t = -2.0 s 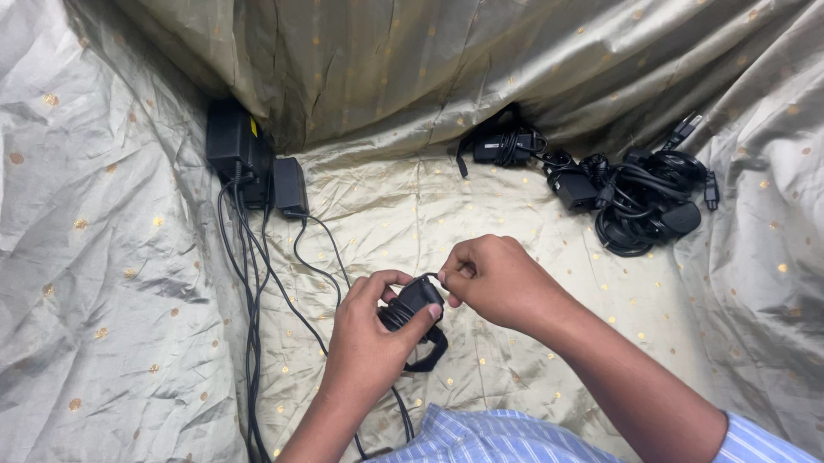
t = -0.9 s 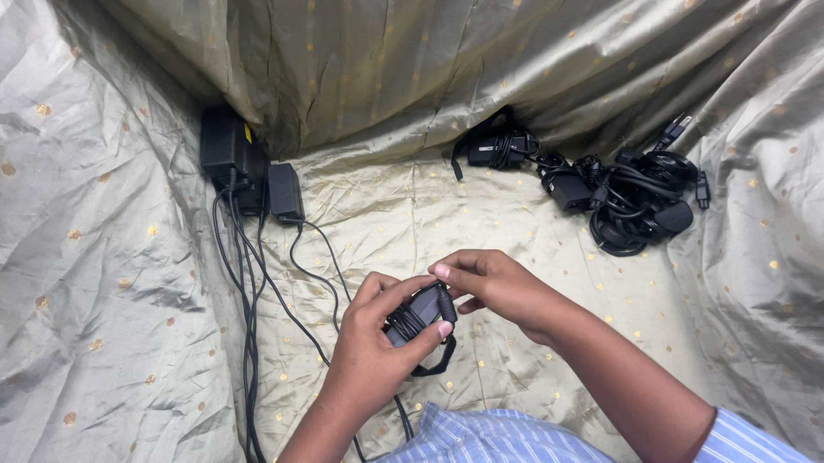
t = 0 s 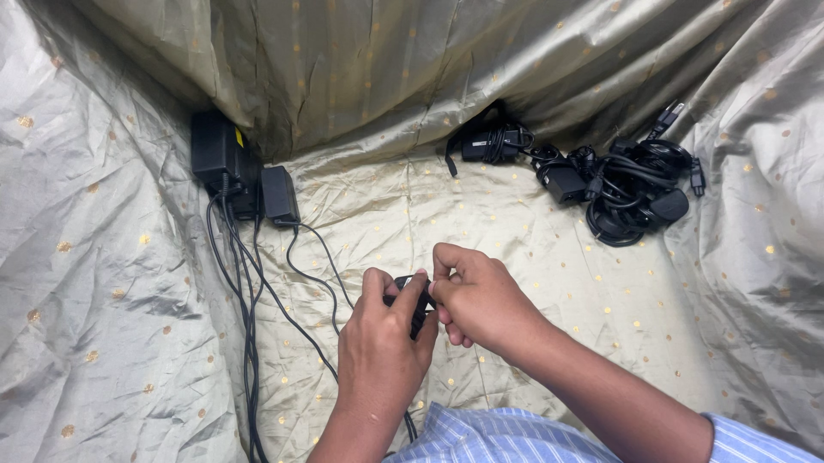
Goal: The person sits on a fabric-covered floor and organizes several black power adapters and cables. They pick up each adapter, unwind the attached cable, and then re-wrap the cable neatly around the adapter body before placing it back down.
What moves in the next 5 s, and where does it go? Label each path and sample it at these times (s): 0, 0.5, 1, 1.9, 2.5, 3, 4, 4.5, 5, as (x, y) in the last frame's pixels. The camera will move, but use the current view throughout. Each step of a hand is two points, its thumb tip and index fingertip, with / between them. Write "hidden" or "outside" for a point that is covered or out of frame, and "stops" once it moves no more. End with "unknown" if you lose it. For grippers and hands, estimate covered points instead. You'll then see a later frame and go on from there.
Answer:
black power adapter with yellow tip and strap: (412, 302) (407, 318) (438, 337) (442, 329) (437, 330) (451, 329) (450, 328) (439, 335) (437, 340)
left hand: (432, 318)/(420, 273) (427, 334)/(418, 289) (461, 349)/(439, 315) (453, 307)/(440, 306) (441, 303)/(435, 299) (455, 317)/(445, 309) (453, 308)/(442, 301) (449, 305)/(442, 305) (453, 328)/(447, 318)
right hand: (439, 287)/(441, 298) (444, 293)/(415, 299) (447, 323)/(453, 312) (462, 303)/(462, 293) (457, 300)/(452, 306) (474, 259)/(463, 267) (449, 259)/(447, 265) (462, 309)/(453, 302) (460, 317)/(463, 300)

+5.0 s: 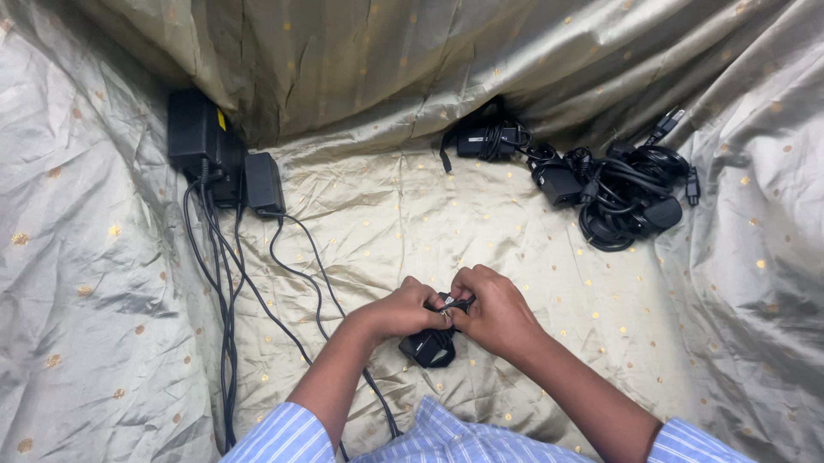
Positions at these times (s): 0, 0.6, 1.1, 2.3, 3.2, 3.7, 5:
black power adapter with yellow tip and strap: (430, 337) (441, 337) (448, 339) (442, 340) (454, 356) (456, 357) (464, 335)
left hand: (447, 324)/(440, 314) (452, 312)/(455, 316) (465, 319)/(448, 311) (434, 304)/(440, 294) (451, 316)/(450, 322) (454, 327)/(453, 316) (475, 358)/(450, 319)
right hand: (455, 314)/(458, 297) (457, 303)/(468, 305) (467, 298)/(469, 300) (469, 307)/(465, 304) (470, 325)/(473, 318) (463, 312)/(462, 307) (465, 314)/(471, 307)

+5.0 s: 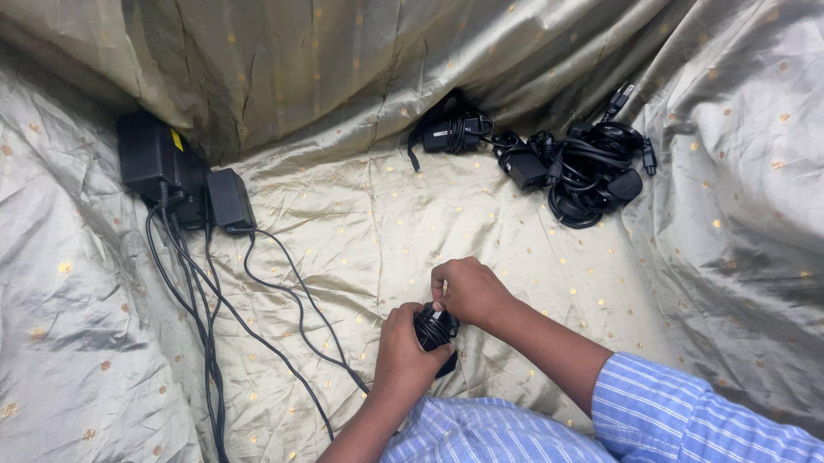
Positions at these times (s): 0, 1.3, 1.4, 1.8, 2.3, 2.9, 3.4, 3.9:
black power adapter with yellow tip and strap: (435, 331) (519, 124) (516, 130) (533, 123) stops
bundled black power adapter with white sticker: (452, 135) (452, 135) (452, 135) (452, 135) (428, 136) (454, 162) (461, 145) (479, 149)
left hand: (452, 351)/(424, 314) (403, 286)/(410, 279) (395, 294)/(403, 289) (392, 282)/(402, 281) (387, 292)/(398, 291) (389, 300)/(401, 299) (373, 302)/(384, 298) (291, 291)/(266, 271)
right hand: (439, 308)/(444, 300) (514, 139)/(532, 116) (506, 142)/(526, 119) (463, 150)/(464, 120) (450, 161)/(465, 130) (464, 203)/(488, 164) (462, 176)/(447, 155) (438, 267)/(423, 253)

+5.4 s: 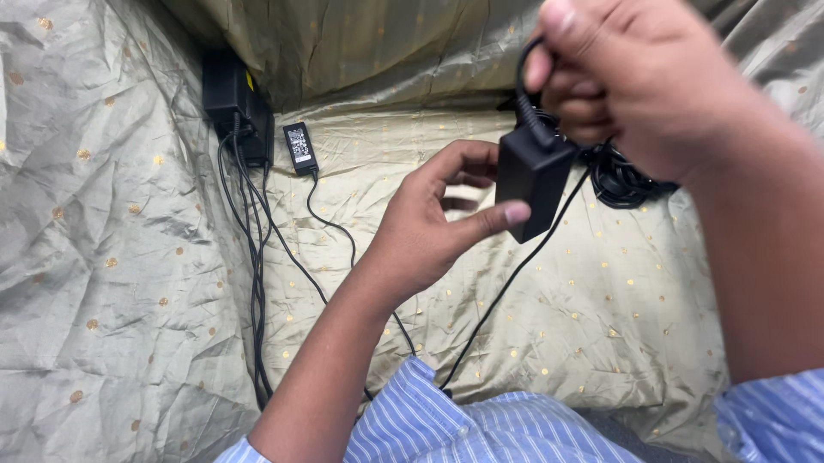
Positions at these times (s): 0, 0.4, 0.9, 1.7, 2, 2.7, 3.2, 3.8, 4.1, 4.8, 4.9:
black power adapter with velcro cable tie: (533, 183) (570, 91) (388, 36) (510, 230) (482, 201) (478, 227) (513, 168) (510, 213) (571, 244) (430, 146) (446, 170)
left hand: (518, 208)/(507, 149) (627, 150)/(579, 48) outside/(420, 24) (498, 263)/(520, 198) (559, 243)/(515, 183) (509, 233)/(478, 200) (579, 151)/(519, 98) (546, 226)/(500, 206) (612, 198)/(591, 209) (461, 109)/(427, 135) (469, 124)/(445, 148)
right hand: (568, 25)/(558, 87) outside (486, 128)/(481, 169) (543, 168)/(537, 163) (528, 161)/(521, 180) (582, 219)/(586, 214) (515, 183)/(510, 184) (583, 278)/(584, 277) (590, 96)/(597, 97) (506, 244)/(523, 251) (529, 224)/(550, 222)

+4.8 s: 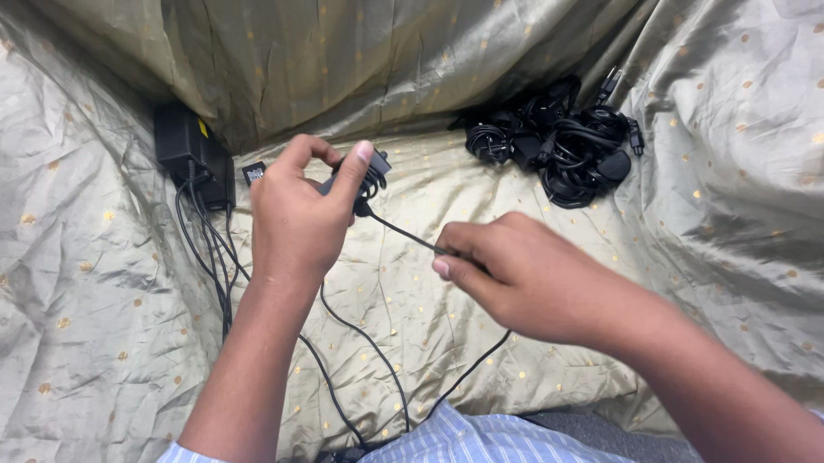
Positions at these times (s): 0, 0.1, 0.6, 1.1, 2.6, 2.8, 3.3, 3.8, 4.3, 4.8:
black power adapter with velcro cable tie: (355, 180) (375, 201) (397, 120) (330, 174) (462, 248) (395, 113) (299, 198) (397, 139) (415, 260) (319, 133)
left hand: (370, 146)/(346, 173) (381, 158)/(366, 182) (338, 46)/(340, 69) (280, 124)/(291, 165) (424, 205)/(419, 197) (292, 28)/(308, 58) (271, 155)/(267, 174) (307, 102)/(329, 124) (397, 239)/(390, 232) (244, 79)/(310, 109)
right hand: (428, 268)/(449, 270) (445, 246)/(468, 240) (391, 124)/(394, 128) (442, 223)/(468, 233) (442, 71)/(457, 89) (395, 142)/(405, 162) (471, 202)/(512, 225) (394, 201)/(413, 227) (436, 199)/(454, 189) (382, 196)/(388, 221)

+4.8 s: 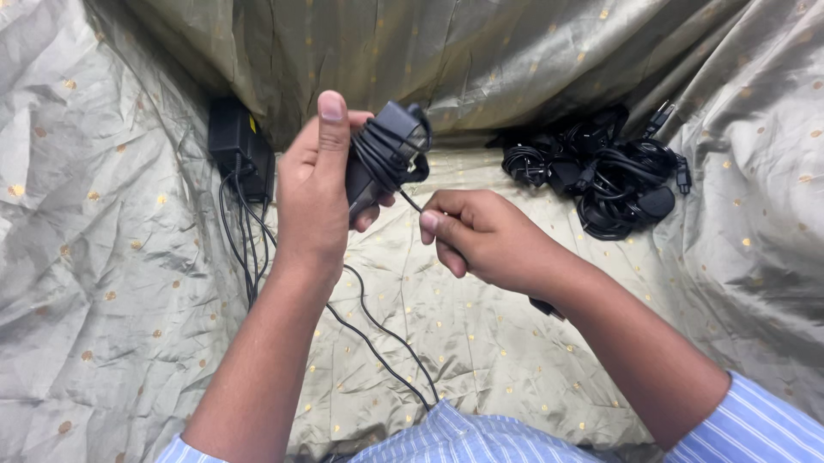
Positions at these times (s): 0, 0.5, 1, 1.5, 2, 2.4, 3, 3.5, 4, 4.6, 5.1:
black power adapter with velcro cable tie: (381, 157) (430, 196) (479, 221) (438, 251) (445, 284) (438, 261) (438, 262) (448, 252) (414, 239) (401, 194) (399, 209)
left hand: (328, 105)/(377, 134) (441, 179)/(425, 181) (484, 170)/(501, 191) (441, 204)/(456, 184) (455, 257)/(456, 254) (456, 244)/(451, 241) (468, 253)/(446, 262) (479, 247)/(436, 252) (453, 231)/(422, 253) (428, 154)/(430, 168) (412, 129)/(448, 166)
right hand: (430, 222)/(432, 247) (463, 167)/(456, 175) (487, 85)/(495, 105) (480, 210)/(464, 197) (485, 228)/(484, 239) (491, 207)/(488, 205) (493, 236)/(480, 229) (499, 234)/(489, 236) (475, 251)/(489, 251) (489, 163)/(473, 156) (500, 142)/(476, 134)

